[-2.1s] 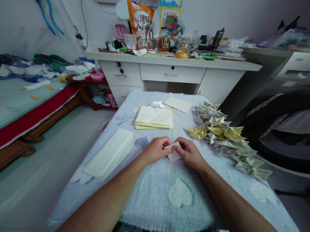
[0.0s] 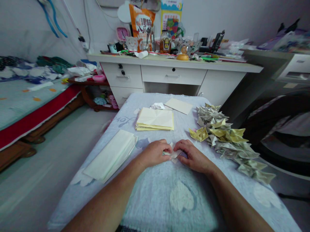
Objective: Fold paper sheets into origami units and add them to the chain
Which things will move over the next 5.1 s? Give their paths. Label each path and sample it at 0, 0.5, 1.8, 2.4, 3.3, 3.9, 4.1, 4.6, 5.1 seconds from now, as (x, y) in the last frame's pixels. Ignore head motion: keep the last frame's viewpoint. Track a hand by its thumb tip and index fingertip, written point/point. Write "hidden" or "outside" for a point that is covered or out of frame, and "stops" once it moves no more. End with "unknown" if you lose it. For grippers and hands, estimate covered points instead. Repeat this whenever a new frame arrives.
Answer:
small folded paper sheet: (173, 155) (174, 153) (174, 152) (173, 152) (173, 153) (173, 152) (173, 152) (173, 152) (173, 139)
left hand: (170, 158)/(171, 156) (167, 155)/(169, 156) (168, 153)/(167, 152) (167, 149)/(165, 151) (169, 149)/(174, 146) (167, 151)/(173, 146) (166, 150)/(172, 145) (166, 149)/(172, 136) (171, 141)/(169, 139)
right hand: (180, 158)/(174, 153) (182, 153)/(179, 151) (179, 149)/(179, 152) (179, 148)/(181, 152) (176, 148)/(181, 151) (180, 148)/(185, 149) (182, 149)/(185, 150) (176, 151)/(179, 149) (174, 147)/(178, 139)

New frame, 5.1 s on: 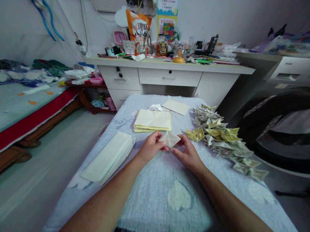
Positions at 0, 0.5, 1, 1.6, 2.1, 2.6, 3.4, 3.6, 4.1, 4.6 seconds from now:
small folded paper sheet: (170, 139) (170, 144) (170, 153) (169, 148) (168, 147) (168, 147) (170, 147) (171, 148) (170, 148) (166, 148)
left hand: (168, 142)/(166, 140) (168, 147)/(169, 141) (162, 151)/(167, 152) (164, 152)/(163, 153) (163, 149)/(161, 152) (162, 149)/(161, 150) (170, 150)/(168, 149) (169, 149)/(168, 149) (165, 149)/(163, 149) (164, 151)/(161, 149)
right hand: (171, 148)/(175, 140) (177, 148)/(175, 149) (177, 153)/(172, 151) (175, 150)/(176, 152) (175, 148)/(176, 150) (175, 147)/(177, 150) (171, 148)/(176, 149) (174, 148)/(178, 149) (176, 147)/(176, 147) (172, 150)/(167, 150)

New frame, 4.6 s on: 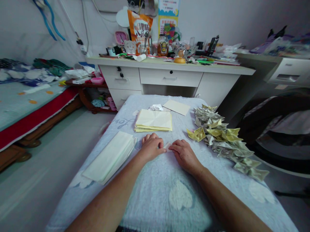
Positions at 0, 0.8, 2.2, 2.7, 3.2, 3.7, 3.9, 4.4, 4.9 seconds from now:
left hand: (165, 151)/(162, 149) (167, 153)/(170, 145) (168, 147)/(172, 140) (171, 148)/(172, 139) (167, 148)/(172, 143) (169, 145)/(172, 142) (169, 147)/(173, 142) (170, 148)/(175, 141) (173, 143)/(173, 138)
right hand: (173, 150)/(168, 150) (172, 150)/(170, 146) (173, 148)/(168, 145) (176, 147)/(173, 144) (177, 149)/(172, 145) (176, 149)/(172, 146) (174, 147)/(172, 146) stops

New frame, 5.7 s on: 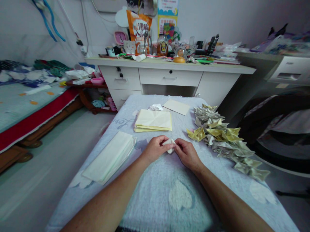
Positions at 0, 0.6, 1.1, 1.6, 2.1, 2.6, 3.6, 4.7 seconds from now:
left hand: (174, 145)/(171, 144) (173, 144)/(170, 147) (172, 143)/(170, 146) (171, 142)/(169, 145) (170, 142)/(168, 145) (168, 140)/(167, 143) (165, 144)/(165, 144) (165, 152)/(166, 151)
right hand: (172, 145)/(173, 150) (171, 145)/(174, 152) (171, 146)/(173, 152) (171, 146)/(174, 153) (171, 147)/(174, 153) (172, 148)/(174, 153) (172, 152)/(169, 151) (172, 151)/(170, 152)

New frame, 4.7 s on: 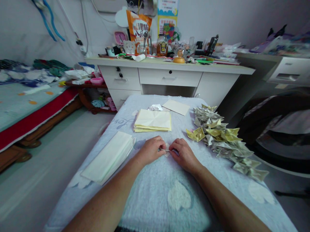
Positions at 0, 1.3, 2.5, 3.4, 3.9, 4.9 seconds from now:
left hand: (164, 152)/(165, 151) (162, 147)/(162, 150) (163, 145)/(160, 146) (164, 150)/(162, 148) stops

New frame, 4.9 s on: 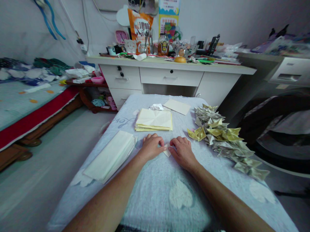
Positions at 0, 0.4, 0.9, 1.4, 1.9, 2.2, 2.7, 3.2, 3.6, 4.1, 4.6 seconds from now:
small folded paper sheet: (167, 151) (167, 151) (169, 150) (169, 150) (169, 150) (168, 150) (171, 141) (172, 142) (171, 146) (170, 150) (171, 151)
left hand: (166, 149)/(163, 147) (165, 148)/(163, 147) (165, 148)/(163, 147) (166, 149)/(169, 143) (165, 148)/(170, 144) (165, 147)/(169, 146) (168, 142)/(165, 139) (168, 146)/(168, 141) (163, 146)/(168, 147) (165, 154)/(169, 151) (165, 152)/(169, 152)
right hand: (169, 147)/(170, 146) (171, 147)/(170, 144) (175, 147)/(169, 142) (178, 149)/(172, 145) (174, 148)/(171, 147) (172, 148)/(172, 148) (173, 145)/(173, 145) (177, 144)/(176, 146) (177, 148)/(172, 146) (176, 152)/(170, 150) (174, 151)/(171, 151)

